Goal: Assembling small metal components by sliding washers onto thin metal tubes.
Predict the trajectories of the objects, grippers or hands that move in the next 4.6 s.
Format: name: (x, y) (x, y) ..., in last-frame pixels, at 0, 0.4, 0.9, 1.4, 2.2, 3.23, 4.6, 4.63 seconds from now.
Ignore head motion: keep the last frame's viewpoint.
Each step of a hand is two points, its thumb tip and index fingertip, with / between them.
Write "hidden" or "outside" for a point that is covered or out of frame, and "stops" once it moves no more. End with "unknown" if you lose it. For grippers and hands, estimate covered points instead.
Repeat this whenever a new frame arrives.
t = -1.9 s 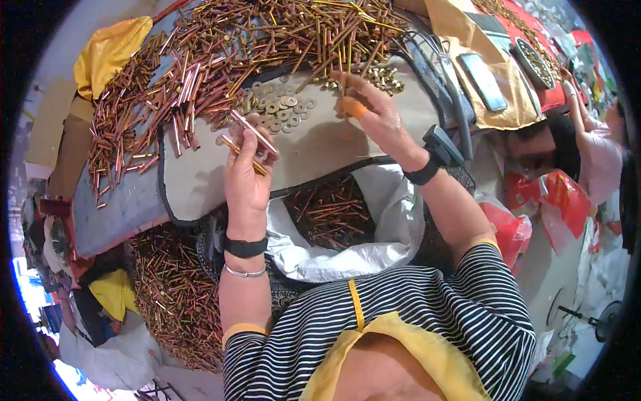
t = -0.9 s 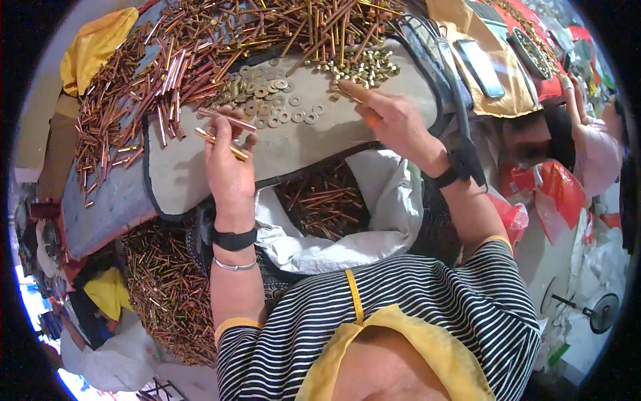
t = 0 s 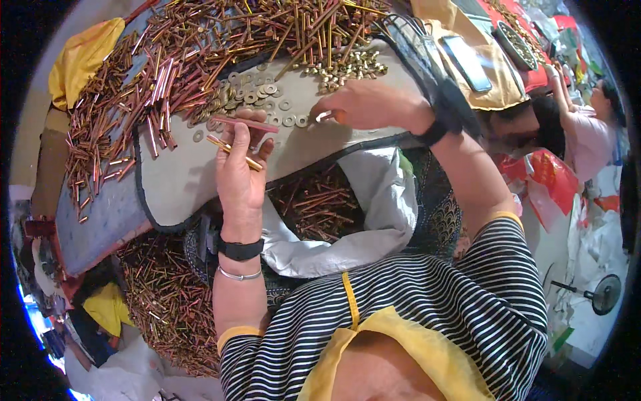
pinkish copper tube: (247, 123) (257, 121) (309, 142) (247, 123) (310, 138) (312, 141) (313, 146) (314, 147)
golden metal tube: (234, 152) (244, 150) (277, 146) (247, 158) (279, 156) (284, 162) stops
long brass bolt: (327, 115) (304, 118) hidden hidden hidden hidden hidden hidden
flat metal washer: (320, 117) (303, 120) hidden hidden hidden hidden hidden hidden
left hand: (241, 125)/(245, 115) (248, 124)/(255, 119) (306, 145)/(306, 124) (240, 130)/(256, 114) (308, 146)/(314, 143) (315, 151)/(314, 142) (314, 156)/(316, 152) (314, 155)/(315, 152)
right hand: (341, 114)/(320, 112) (325, 120)/(310, 108) (300, 146)/(290, 98) (333, 107)/(323, 97) (333, 122)/(327, 114) (334, 118)/(325, 120) (333, 126)/(334, 121) (333, 126)/(334, 119)

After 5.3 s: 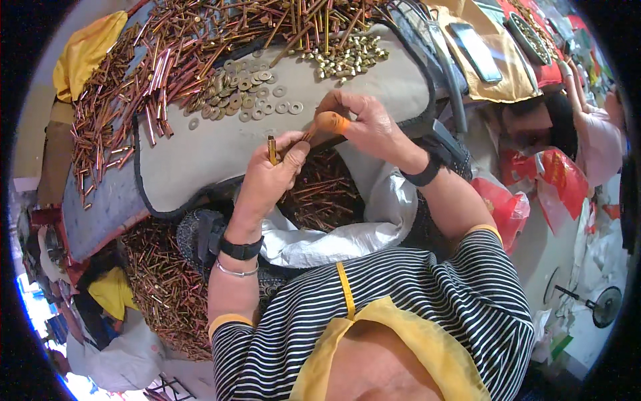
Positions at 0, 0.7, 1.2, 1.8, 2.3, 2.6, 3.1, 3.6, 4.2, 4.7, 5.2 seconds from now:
golden metal tube: (272, 152) (256, 140) (249, 120) (226, 122) (243, 118) (244, 118) (248, 117) (258, 118) (247, 112) (260, 109) (273, 110)
long brass bolt: hidden hidden (335, 85) (307, 107) (318, 111) (325, 112) (336, 115) (298, 118) (281, 124) (276, 123) hidden
flat metal washer: (295, 107) (295, 107) (295, 107) (293, 109) (311, 113) (317, 115) (327, 118) (311, 122) (292, 128) (281, 130) hidden
left hand: (306, 146)/(310, 143) (244, 118)/(260, 113) (236, 120)/(244, 107) (215, 123)/(220, 117) (234, 119)/(244, 106) (233, 117)/(242, 108) (239, 118)/(248, 112) (251, 116)/(258, 113) (238, 111)/(242, 105) (267, 111)/(267, 104) (281, 119)/(282, 114)
right hand: (321, 120)/(320, 114) (359, 35)/(346, 27) (336, 82)/(336, 73) (327, 107)/(321, 103) (332, 106)/(316, 105) (326, 118)/(327, 115) (349, 110)/(332, 103) (309, 120)/(294, 99) (359, 74)/(349, 64) (359, 80)/(351, 66) (347, 96)/(339, 85)

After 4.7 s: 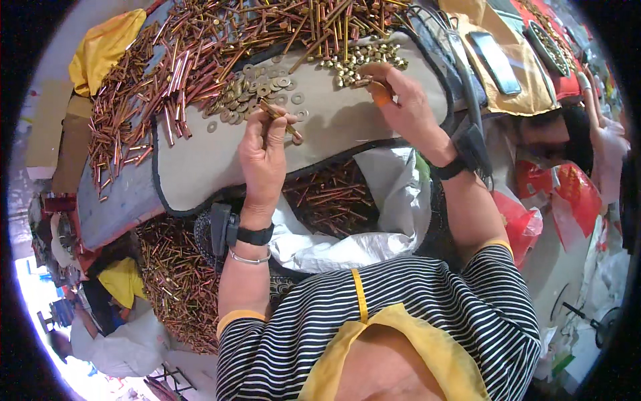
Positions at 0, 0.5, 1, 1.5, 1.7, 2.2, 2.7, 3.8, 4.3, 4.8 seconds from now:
golden metal tube: (277, 116) (290, 118) (281, 122) hidden hidden hidden (288, 116) (302, 113) (294, 112) (276, 119)
wire hand rake with gray handle: (459, 58) (459, 58) (459, 58) hidden hidden hidden (391, 134) (386, 168) (360, 194) (480, 59)
left hand: (284, 119)/(284, 112) (297, 128)/(299, 122) (289, 128)/(293, 121) (296, 124)/(300, 116) (299, 122)/(291, 103) (296, 124)/(296, 106) (298, 123)/(305, 115) (310, 124)/(309, 115) (303, 126)/(307, 119) (280, 115)/(287, 118)
right hand: (377, 89)/(369, 76) (365, 105)/(357, 94) (337, 104)/(331, 93) (456, 58)/(458, 48) (463, 57)/(464, 42) (449, 90)/(446, 67) (412, 164)/(398, 118) (405, 194)/(397, 143) (382, 205)/(379, 159) (465, 75)/(475, 49)

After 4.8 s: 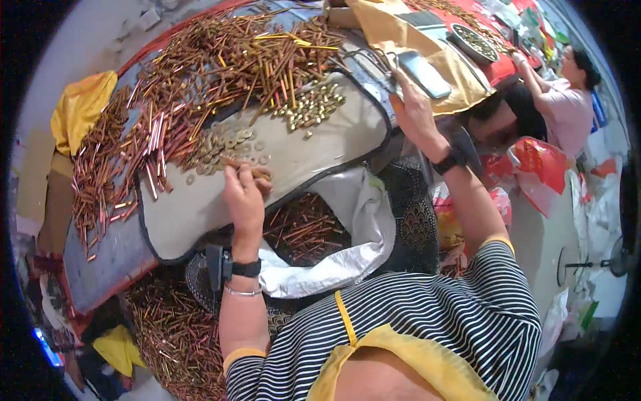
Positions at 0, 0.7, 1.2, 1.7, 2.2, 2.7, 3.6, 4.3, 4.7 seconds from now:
golden metal tube: (243, 167) (209, 176) (226, 172) (273, 167) (289, 176) (281, 171) (289, 173) (285, 177) (287, 178)
small brass cone nut: hidden hidden (290, 130) (276, 155) (292, 163) (289, 156) (297, 161) (295, 164) (293, 167)
wire hand rake with gray handle: (397, 76) (390, 89) stops
left hand: (246, 164)/(252, 166) (195, 176)/(203, 166) (223, 171)/(235, 160) (273, 177)/(282, 171) (288, 187)/(298, 183) (278, 182)/(279, 173) (286, 186)/(285, 176) stops
right hand: (394, 94)/(398, 70) (328, 125)/(323, 119) (296, 131)/(289, 126) (297, 144)/(284, 146) (296, 160)/(289, 155) (294, 147)/(299, 155) (303, 159)/(303, 153) (293, 164)/(291, 157) (296, 161)/(296, 161)

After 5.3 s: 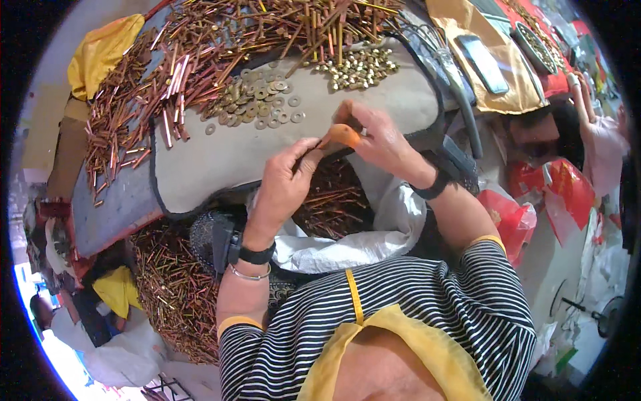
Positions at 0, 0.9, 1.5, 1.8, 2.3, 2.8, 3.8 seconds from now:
bunch of copper tubes: hidden hidden (172, 66) (173, 78) (149, 103) (289, 113) (273, 112)
left hand: (319, 154)/(320, 143) (321, 161)/(316, 144) (186, 86)/(174, 75) (179, 93)/(173, 87) (166, 106)/(164, 103) (297, 118)/(302, 107) (273, 105)/(279, 93)
right hand: (335, 128)/(337, 126) (338, 129)/(339, 128) (339, 125)/(333, 120) (333, 129)/(327, 124) (334, 128)/(328, 121) (344, 88)/(334, 54) (318, 137)/(320, 131)

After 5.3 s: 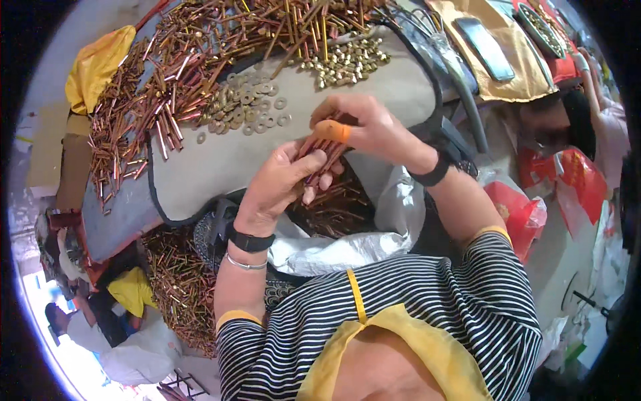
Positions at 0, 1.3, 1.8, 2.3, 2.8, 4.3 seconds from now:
bunch of copper tubes: (320, 155) (200, 150) (198, 143) (214, 141) (232, 140) (239, 139)
left hand: (319, 154)/(333, 144) (196, 137)/(201, 123) (199, 130)/(203, 119) (211, 128)/(217, 114) (237, 123)/(241, 118) (242, 128)/(256, 113)
right hand: (321, 128)/(317, 121) (296, 60)/(282, 50) (317, 123)/(308, 116) (318, 119)/(292, 119) (306, 122)/(287, 107) (329, 91)/(320, 85)

